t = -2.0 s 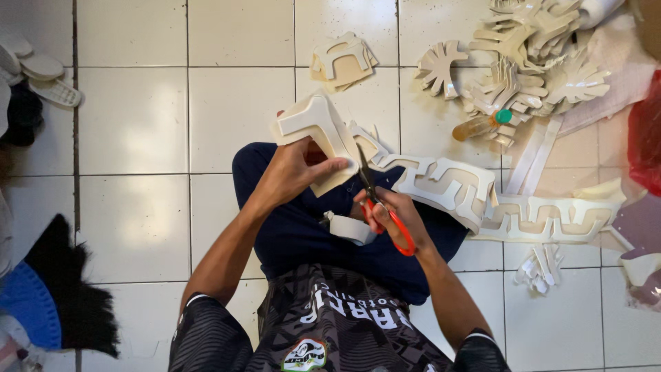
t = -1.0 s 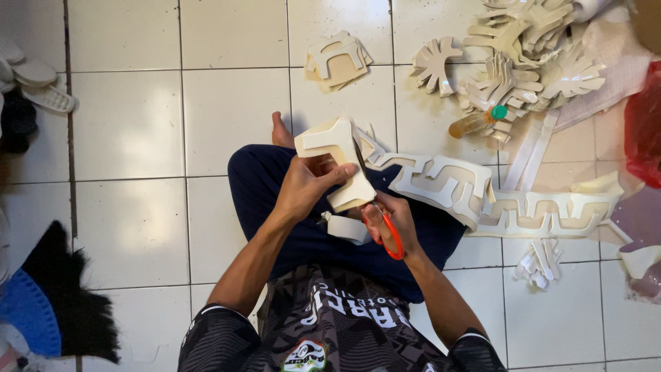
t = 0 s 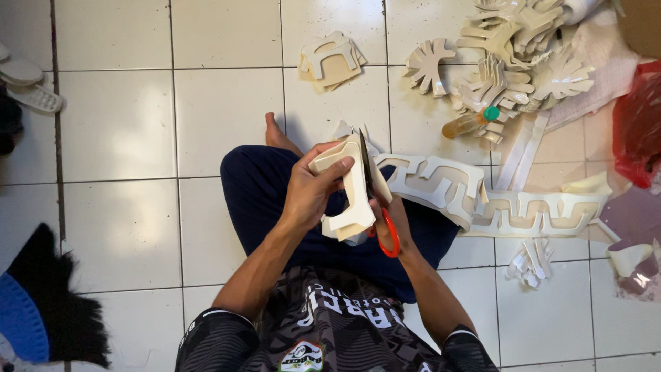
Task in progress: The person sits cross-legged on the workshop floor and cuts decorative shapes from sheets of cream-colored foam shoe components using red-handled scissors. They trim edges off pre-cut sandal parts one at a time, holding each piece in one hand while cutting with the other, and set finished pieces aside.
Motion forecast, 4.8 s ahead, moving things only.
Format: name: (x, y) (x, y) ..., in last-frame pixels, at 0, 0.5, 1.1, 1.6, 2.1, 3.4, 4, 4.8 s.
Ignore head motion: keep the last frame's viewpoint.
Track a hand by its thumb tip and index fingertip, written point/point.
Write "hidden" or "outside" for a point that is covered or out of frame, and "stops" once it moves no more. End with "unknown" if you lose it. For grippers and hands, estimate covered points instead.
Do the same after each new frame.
red-handled scissors: (379, 207) (387, 208) (409, 229) (427, 267) (387, 257) (422, 248) (423, 242) (401, 253)
long cream foam sheet: (476, 198) (476, 198) (476, 198) (498, 209) (487, 209) (494, 212) (491, 211) (478, 208)
U-shaped cream foam piece: (351, 184) (329, 190) (335, 62) stops
U-shaped cream foam piece: hidden hidden hidden hidden (361, 193) (365, 170) (371, 185) (362, 210)
left hand: (346, 160)/(346, 145) (340, 170)/(344, 150) (340, 122)/(334, 120) (436, 188)/(440, 187) (390, 198)/(387, 186) (378, 196)/(384, 177) (379, 183)/(384, 169) (362, 169)/(367, 161)
right hand: (368, 200)/(358, 194) (381, 210)/(373, 219) (405, 227)/(395, 231) (414, 258)/(413, 259) (383, 251)/(374, 248) (417, 249)/(404, 252) (411, 246)/(411, 252) (384, 243)/(378, 243)

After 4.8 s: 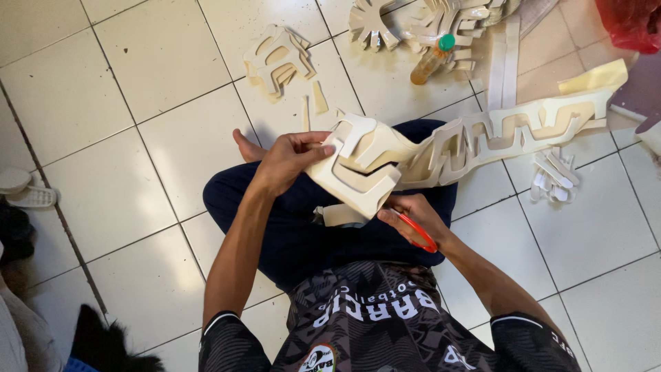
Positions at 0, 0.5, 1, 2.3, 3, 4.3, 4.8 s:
red-handled scissors: (401, 216) (389, 214) (389, 220) (367, 189) (358, 189) (363, 202) (362, 198)
long cream foam sheet: (449, 145) (454, 139) (449, 139) (464, 139) stops
U-shaped cream foam piece: (346, 189) (382, 181) (393, 189) (276, 137) (283, 139) (316, 159) (330, 181)
left hand: (330, 149)/(334, 139) (347, 158)/(342, 138) (357, 168)/(349, 147) (294, 147)/(297, 137) (313, 164)/(301, 159) (324, 171)/(321, 163) (309, 154)/(308, 137)
right hand: (380, 213)/(377, 215) (383, 214)/(372, 215) (378, 203)/(371, 212) (358, 192)/(357, 198) (351, 195)/(348, 199) (355, 206)/(351, 209) (351, 203)/(346, 201)

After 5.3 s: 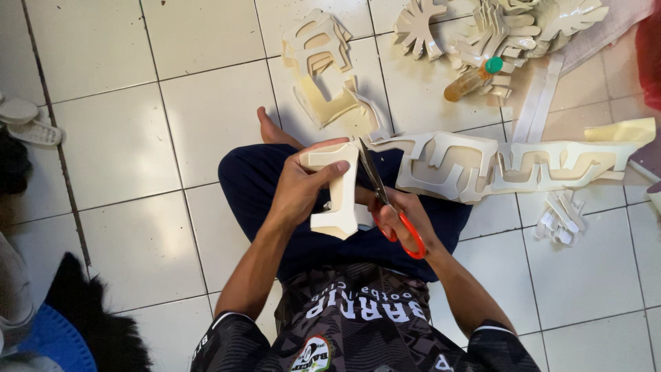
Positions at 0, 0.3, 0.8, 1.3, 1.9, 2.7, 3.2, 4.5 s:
red-handled scissors: (387, 202) (396, 199) (419, 213) (455, 237) (399, 241) (405, 224) (416, 217) (407, 221)
long cream foam sheet: (493, 167) (493, 167) (493, 167) (519, 162) (482, 168) (480, 168) (483, 176) (475, 174)
U-shaped cream foam piece: (341, 188) (338, 185) (320, 43) stops
U-shaped cream foam piece: hidden hidden hidden hidden (367, 180) (362, 178) (354, 158) (365, 182)
left hand: (345, 165)/(348, 144) (337, 157)/(337, 138) (336, 109)/(340, 112) (449, 170)/(453, 174) (384, 179)/(383, 169) (382, 175)/(385, 171) (380, 179)/(382, 166) (359, 168)/(364, 157)
right hand: (384, 208)/(374, 214) (393, 202)/(388, 215) (423, 212)/(401, 214) (436, 231)/(437, 230) (393, 240)/(385, 238) (403, 219)/(393, 231) (413, 220)/(401, 227) (392, 216)/(388, 222)

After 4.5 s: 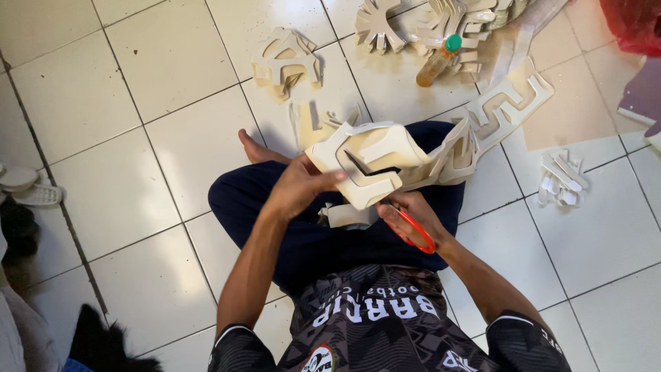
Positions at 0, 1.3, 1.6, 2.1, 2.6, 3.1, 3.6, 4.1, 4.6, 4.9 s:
red-handled scissors: (398, 211) (381, 220) (379, 213) (382, 186) (350, 201) (360, 198) (349, 196) (350, 199) (354, 205) (354, 204)
long cream foam sheet: (444, 150) (423, 139) (422, 141) (429, 143) stops
U-shaped cream foam piece: (349, 181) (376, 192) (352, 202) (313, 180) (307, 222) (267, 151) (272, 162) (280, 149) (298, 162) (310, 170)
left hand: (339, 168)/(344, 156) (341, 174)/(335, 150) (323, 180)/(321, 149) (280, 167)/(286, 150) (280, 188)/(278, 169) (282, 157)/(291, 148) (302, 171)/(302, 160) (310, 189)/(305, 165) (305, 172)/(304, 167) (316, 178)/(315, 176)
right hand: (381, 208)/(380, 216) (363, 207)/(361, 216) (370, 214)/(366, 219) (376, 193)/(373, 205) (350, 197)/(347, 218) (351, 198)/(348, 206) (339, 199)/(338, 206) (349, 209)/(341, 211) (344, 208)/(340, 213) (346, 205)/(341, 214)

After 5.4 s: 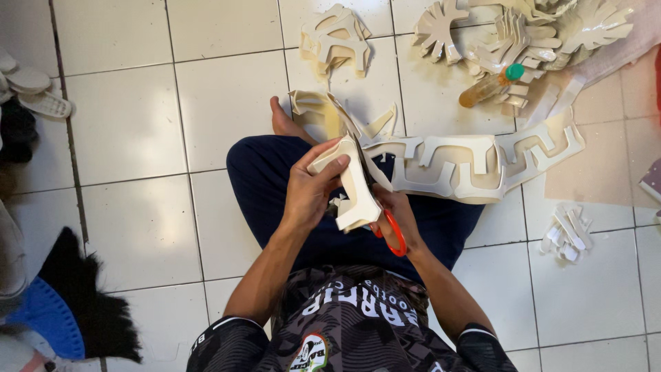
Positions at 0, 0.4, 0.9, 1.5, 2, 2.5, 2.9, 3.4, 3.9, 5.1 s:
red-handled scissors: (380, 205) (383, 203) (411, 205) (448, 203) (409, 255) (407, 236) (413, 225) (423, 226) (434, 225) (404, 226)
long cream foam sheet: (459, 165) (459, 165) (459, 165) (459, 165) (453, 169) (455, 168) (454, 171) (459, 179) (458, 186) (446, 174)
U-shaped cream foam piece: (351, 181) (343, 189) (348, 69) (357, 52) stops
U-shaped cream foam piece: hidden hidden hidden hidden (367, 172) (377, 179) (378, 184) (361, 154) (364, 166) (363, 183)
left hand: (342, 159)/(343, 141) (345, 168)/(346, 144) (321, 74)/(314, 60) (402, 199)/(413, 196) (391, 168)/(392, 160) (404, 173)/(397, 156) (406, 180)/(403, 170) (387, 173)/(391, 160) (383, 186)/(394, 150) (353, 142)/(360, 136)
right hand: (367, 202)/(364, 207) (384, 208)/(372, 213) (418, 205)/(398, 214) (467, 203)/(432, 202) (405, 253)/(398, 258) (399, 235)/(392, 232) (414, 221)/(399, 228) (425, 228)/(407, 231) (432, 232)/(419, 237) (394, 225)/(389, 231)

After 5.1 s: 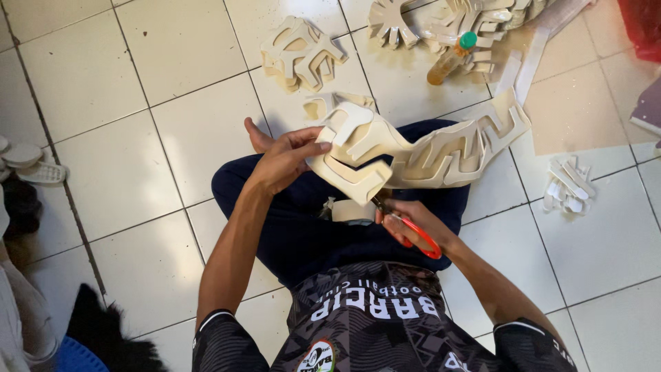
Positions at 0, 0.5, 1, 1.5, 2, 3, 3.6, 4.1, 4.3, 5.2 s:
red-handled scissors: (395, 215) (373, 211) (377, 215) (382, 194) (371, 190) (369, 196) (371, 199) (376, 201) (373, 199) (389, 189)
long cream foam sheet: (423, 155) (424, 141) (424, 143) (427, 155) (420, 151) stops
U-shaped cream foam piece: (346, 182) (381, 188) (380, 196) (331, 228) (292, 136) (302, 139) (325, 161) (341, 182) (334, 190) (339, 193)
left hand: (326, 145)/(333, 137) (350, 167)/(344, 145) (347, 175)/(341, 148) (319, 193)/(322, 153) (311, 159)/(304, 142) (328, 172)/(318, 154) (339, 170)/(336, 167) (333, 162)/(330, 146) (331, 167)/(331, 149) (332, 171)/(329, 148)
right hand: (383, 216)/(382, 223) (363, 208)/(353, 209) (368, 205)/(364, 213) (380, 201)/(381, 213) (363, 192)/(361, 197) (368, 204)/(364, 211) (363, 204)/(361, 211) (363, 200)/(359, 203) (370, 205)/(365, 213) (373, 201)/(392, 181)

